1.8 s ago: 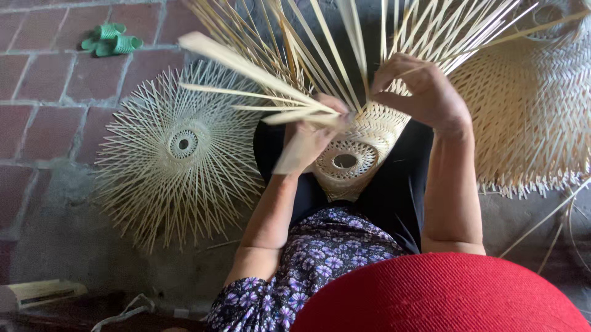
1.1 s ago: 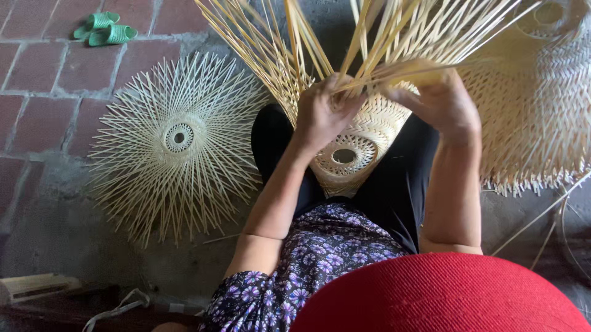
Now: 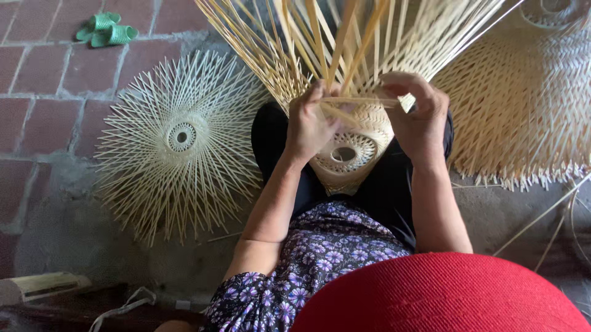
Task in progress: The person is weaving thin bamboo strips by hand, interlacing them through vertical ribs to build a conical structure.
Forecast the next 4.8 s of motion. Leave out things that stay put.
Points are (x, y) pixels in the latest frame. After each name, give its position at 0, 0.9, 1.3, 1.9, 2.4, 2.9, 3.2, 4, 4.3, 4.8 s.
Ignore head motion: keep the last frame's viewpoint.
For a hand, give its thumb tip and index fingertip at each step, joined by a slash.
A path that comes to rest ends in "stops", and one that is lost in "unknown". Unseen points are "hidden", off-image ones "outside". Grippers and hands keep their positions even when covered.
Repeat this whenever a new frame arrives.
partly woven bamboo cone with long loose strips: (363, 113) (362, 109) (361, 115) (354, 115) (360, 115) (358, 114) (358, 111) (346, 115) (342, 113) (357, 114)
left hand: (351, 105)/(335, 79) (307, 107)/(330, 115) (361, 85)/(351, 80) (330, 119)/(330, 106) (356, 91)/(346, 80) (335, 111)/(326, 104) (336, 119)/(335, 115) (316, 101)/(287, 78) (302, 98)/(298, 96) (357, 104)/(330, 82)
right hand: (373, 95)/(381, 73) (366, 95)/(369, 85) (378, 103)/(378, 91) (345, 83)/(351, 74) (375, 116)/(368, 108) (349, 65)/(353, 64) (331, 95)/(340, 83) (353, 62)/(358, 70) (351, 66)/(346, 54) (367, 65)/(367, 47)

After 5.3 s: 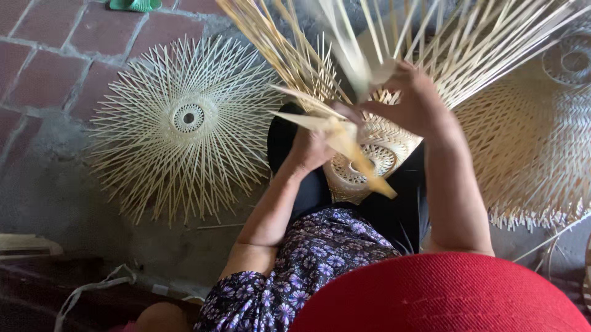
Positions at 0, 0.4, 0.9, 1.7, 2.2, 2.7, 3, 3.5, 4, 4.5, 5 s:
partly woven bamboo cone with long loose strips: (377, 124) (378, 123) (372, 125) (377, 122) (378, 122) (369, 125) (372, 124) (372, 124) (369, 122) (384, 99) (397, 123)
left hand: (343, 122)/(354, 116) (365, 117)/(360, 109) (342, 125)/(353, 113) (332, 112)/(348, 107) (370, 105)/(362, 93) (335, 130)/(346, 121) (347, 129)/(347, 115) (360, 108)/(354, 95) (345, 118)/(338, 98) (349, 90)/(345, 88) (390, 116)/(380, 97)
right hand: (359, 105)/(363, 92) (385, 97)/(389, 73) (363, 83)/(375, 57) (356, 101)/(358, 85) (401, 112)/(388, 102) (365, 78)/(367, 74) (342, 107)/(347, 88) (381, 126)/(380, 120) (370, 73)/(376, 73) (434, 62)/(430, 67) (443, 80)/(449, 76)

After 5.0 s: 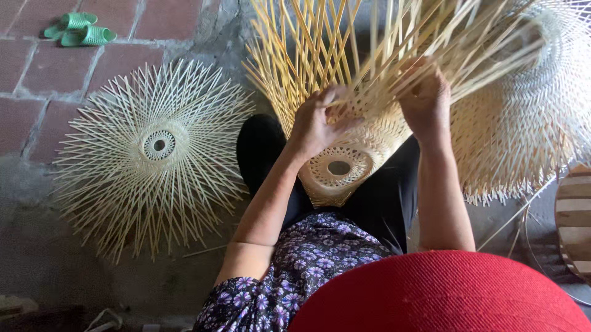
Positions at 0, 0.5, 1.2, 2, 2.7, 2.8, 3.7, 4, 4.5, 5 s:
partly woven bamboo cone with long loose strips: (362, 122) (361, 120) (357, 123) (359, 123) (354, 123) (353, 119) (348, 118) (342, 119) (346, 121) (348, 118)
left hand: (354, 115)/(342, 99) (371, 120)/(356, 103) (358, 119)/(357, 95) (358, 122)/(352, 94) (340, 125)/(336, 112) (341, 124)/(333, 107) (336, 95)/(307, 59) (315, 100)/(309, 99) (338, 114)/(332, 97) (356, 97)/(342, 81)
right hand: (398, 77)/(402, 73) (384, 74)/(383, 66) (362, 90)/(362, 81) (366, 72)/(370, 69) (337, 100)/(345, 80) (344, 101)/(348, 82) (367, 65)/(365, 67) (366, 67)/(366, 65) (347, 86)/(350, 85) (397, 114)/(393, 94)

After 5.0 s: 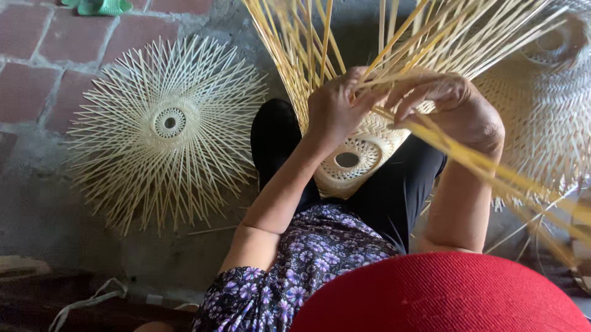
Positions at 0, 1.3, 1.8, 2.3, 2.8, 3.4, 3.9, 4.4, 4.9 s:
partly woven bamboo cone with long loose strips: (368, 118) (359, 121) (363, 119) (366, 122) (355, 119) (354, 119) (358, 123) (364, 120) (365, 118)
left hand: (376, 97)/(363, 79) (352, 108)/(349, 103) (353, 119)/(344, 111) (360, 110)/(360, 88) (333, 108)/(304, 70) (335, 106)/(318, 86) (338, 112)/(333, 103) (347, 101)/(344, 90) (345, 116)/(345, 96)
right hand: (423, 119)/(421, 98) (377, 105)/(377, 98) (377, 76)/(376, 59) (378, 59)/(384, 43) (377, 62)/(376, 53) (374, 58)/(381, 60) (362, 92)/(362, 76) (378, 103)/(380, 83) (371, 62)/(371, 59)

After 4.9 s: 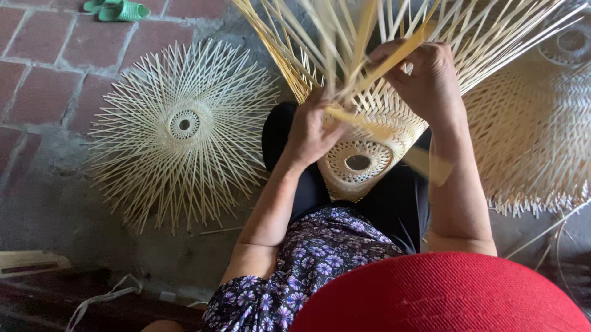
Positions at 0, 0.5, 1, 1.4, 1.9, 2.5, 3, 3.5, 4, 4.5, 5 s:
partly woven bamboo cone with long loose strips: (371, 119) (373, 120) (371, 118) (367, 119) (364, 119) (364, 117) (365, 118) (363, 117) (362, 118) stops
left hand: (351, 117)/(350, 97) (364, 113)/(362, 91) (358, 106)/(349, 82) (355, 104)/(345, 82) (358, 91)/(346, 81) (373, 69)/(352, 52) (384, 71)/(369, 53) (367, 62)/(359, 55) (366, 61)/(355, 54) (351, 105)/(345, 90) (307, 119)/(334, 112)
right hand: (376, 63)/(375, 59) (378, 42)/(386, 29) (393, 104)/(414, 73) (391, 111)/(405, 75) (390, 116)/(402, 81) (387, 118)/(399, 85) (388, 118)/(399, 89) (383, 116)/(396, 87) (385, 121)/(392, 92) (369, 85)/(369, 75) (335, 87)/(344, 75)

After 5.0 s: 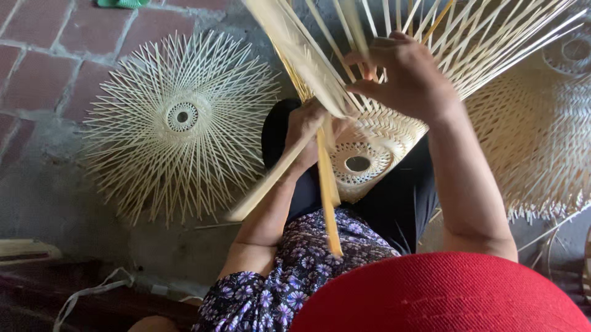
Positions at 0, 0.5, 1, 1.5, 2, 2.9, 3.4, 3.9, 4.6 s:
partly woven bamboo cone with long loose strips: (374, 120) (377, 116) (374, 117) (371, 121) (373, 121) (368, 117) (387, 101) (396, 118) (398, 122)
left hand: (322, 117)/(350, 112) (348, 130)/(352, 120) (360, 100)/(358, 88) (347, 123)/(339, 109) (344, 125)/(337, 106) (325, 93)/(316, 85) (401, 80)/(374, 83) (385, 106)/(378, 102) (408, 118)/(405, 99)
right hand: (352, 87)/(361, 75) (349, 99)/(351, 80) (385, 82)/(382, 64) (358, 70)/(369, 59) (348, 93)/(352, 76) (367, 55)/(377, 63) (523, 74)/(512, 64) (456, 79)/(472, 72) (444, 105)/(434, 91)

